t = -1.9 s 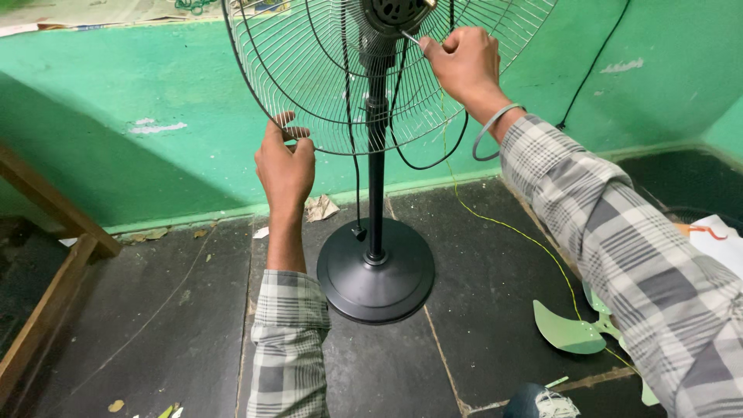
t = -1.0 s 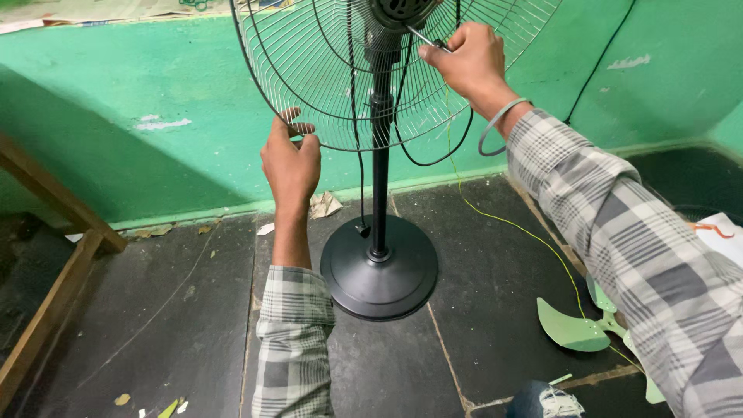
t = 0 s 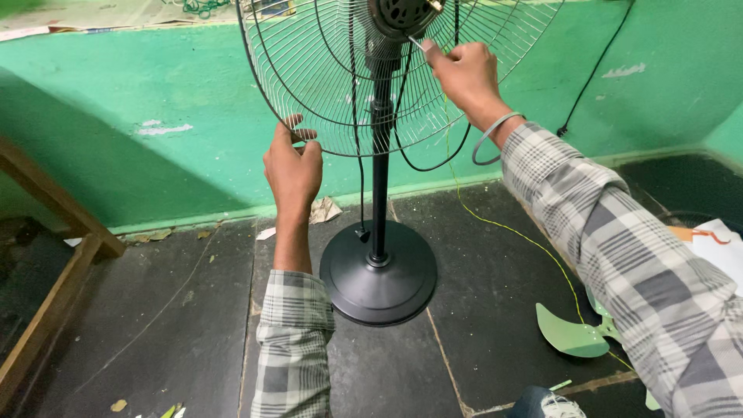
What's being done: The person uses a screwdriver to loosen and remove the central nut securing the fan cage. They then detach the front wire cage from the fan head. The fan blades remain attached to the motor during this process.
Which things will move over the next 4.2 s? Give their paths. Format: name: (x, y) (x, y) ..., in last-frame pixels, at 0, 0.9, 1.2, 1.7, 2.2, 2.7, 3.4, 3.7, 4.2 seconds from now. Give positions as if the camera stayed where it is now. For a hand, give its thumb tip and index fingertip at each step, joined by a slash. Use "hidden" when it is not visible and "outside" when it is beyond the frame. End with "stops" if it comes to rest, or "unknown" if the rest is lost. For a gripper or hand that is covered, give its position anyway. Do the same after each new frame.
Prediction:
black-handled screwdriver: (432, 55) (438, 45) (456, 27) (461, 15) (467, 8) (463, 8) (470, 14) (467, 10) (472, 5)
left hand: (309, 146)/(296, 120) (296, 125)/(266, 97) (292, 121)/(274, 108) (292, 120)/(277, 109) (292, 121)/(276, 106) (292, 121)/(278, 107) (291, 122)/(275, 96) (292, 124)/(282, 97) (296, 128)/(287, 97)
right hand: (427, 49)/(444, 79) (434, 41)/(427, 50) (452, 21)/(451, 35) (457, 8)/(460, 16) (461, 5)/(466, 13) (460, 7)/(465, 17) outside/(465, 25) outside/(458, 25) (456, 0)/(485, 15)

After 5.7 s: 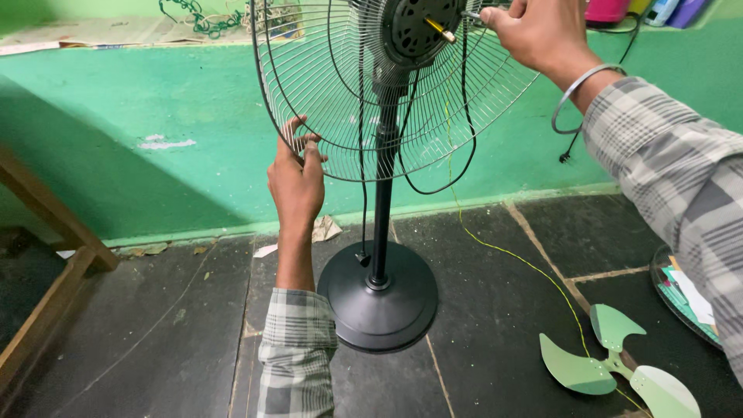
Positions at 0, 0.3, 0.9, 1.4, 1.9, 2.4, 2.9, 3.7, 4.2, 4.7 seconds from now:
black-handled screwdriver: (485, 20) (491, 22) (486, 28) (487, 24) (489, 31) (493, 26) (490, 32) stops
left hand: (310, 146)/(300, 119) (310, 146)/(300, 119) (310, 144)/(300, 117) (313, 147)/(303, 117) (314, 146)/(304, 115) (314, 147)/(304, 116) (313, 147)/(304, 117) (318, 145)/(292, 113) (312, 143)/(279, 108) (311, 145)/(279, 111)
right hand: (486, 17)/(515, 35) (476, 33)/(511, 25) (480, 17)/(497, 51) (475, 34)/(509, 36) (483, 23)/(497, 50) (490, 13)/(513, 42) (487, 16)/(504, 51) (486, 23)/(495, 57) (482, 27)/(497, 49) (480, 31)/(505, 55)

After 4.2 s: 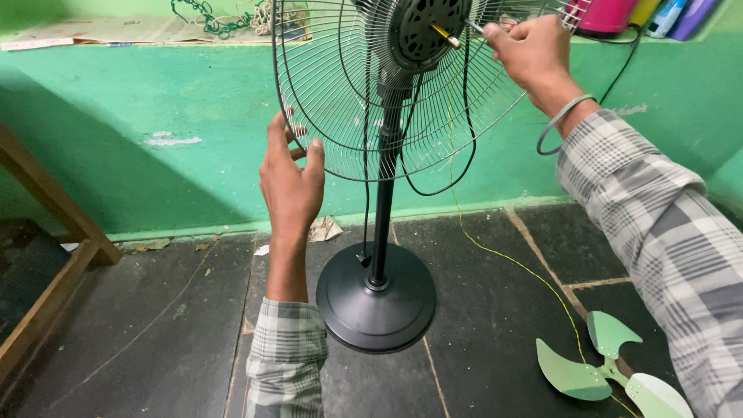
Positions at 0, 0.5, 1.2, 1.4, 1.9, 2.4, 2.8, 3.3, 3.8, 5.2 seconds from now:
black-handled screwdriver: (492, 38) (493, 38) (491, 44) (494, 43) (493, 38) (495, 43) (497, 38) (485, 46) (481, 49) (486, 58)
left hand: (316, 143)/(283, 108) (314, 144)/(284, 111) (314, 145)/(289, 116) (315, 145)/(289, 116) (315, 146)/(286, 115) (316, 148)/(287, 115) (317, 147)/(287, 118) (319, 149)/(289, 118) (320, 149)/(290, 121) (324, 156)/(292, 127)
right hand: (486, 31)/(502, 54) (485, 35)/(509, 60) (490, 30)/(504, 66) (492, 31)/(503, 65) (488, 30)/(502, 62) (484, 37)/(503, 63) (485, 31)/(506, 60) (488, 24)/(496, 59) (485, 30)/(486, 70) (496, 40)/(471, 67)

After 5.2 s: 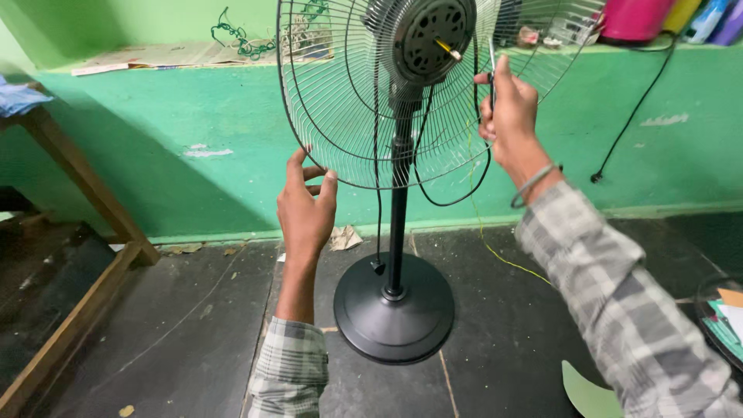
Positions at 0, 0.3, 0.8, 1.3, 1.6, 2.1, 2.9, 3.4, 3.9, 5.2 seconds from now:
black-handled screwdriver: (492, 79) (474, 183) (494, 273) (514, 297) (512, 295) (504, 289) (519, 291) (513, 288) (522, 288) (515, 283)
left hand: (331, 175)/(303, 147) (344, 189)/(322, 171) (480, 234)/(487, 210) (511, 262)/(523, 254) (519, 264)/(528, 253) (502, 246)/(510, 245) (524, 258)/(533, 252) (501, 226)/(506, 223) (522, 252)/(540, 246) (509, 215)/(512, 240)
right hand: (501, 62)/(478, 87) (486, 167)/(460, 171) (510, 260)/(477, 256) (540, 280)/(498, 290) (526, 276)/(495, 295) (520, 268)/(488, 291) (533, 276)/(504, 297) (535, 270)/(500, 299) (543, 276)/(507, 300) (536, 278)/(506, 284)

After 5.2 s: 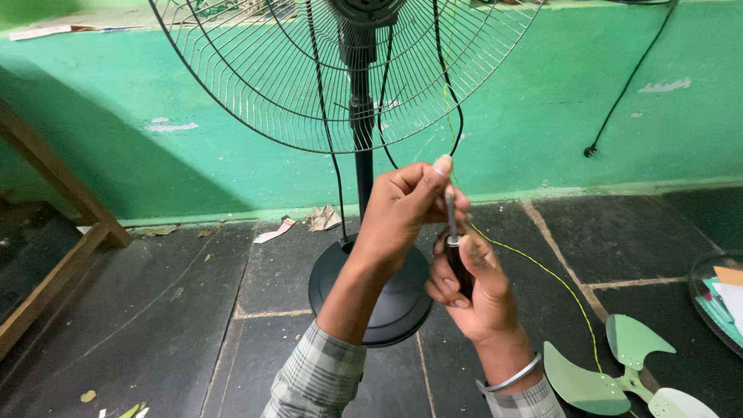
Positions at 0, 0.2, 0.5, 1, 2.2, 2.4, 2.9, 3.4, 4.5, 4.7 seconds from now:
black-handled screwdriver: (455, 245) (469, 241) (468, 240) (469, 236) (395, 232) (369, 229) (356, 32) outside outside outside
left hand: (442, 162)/(450, 194) (441, 173)/(465, 184) (456, 196)/(466, 189) (460, 192)/(463, 182) (370, 185)/(364, 182) (328, 171)/(316, 173) (219, 109)/(149, 46) (237, 114)/(161, 43) (223, 112)/(166, 45) (228, 113)/(170, 47)
right hand: (476, 238)/(446, 247) (490, 231)/(457, 243) (491, 231)/(459, 245) (489, 224)/(457, 237) (403, 229)/(381, 221) (375, 223)/(357, 209) (354, 21)/(352, 38) outside/(352, 2) outside outside

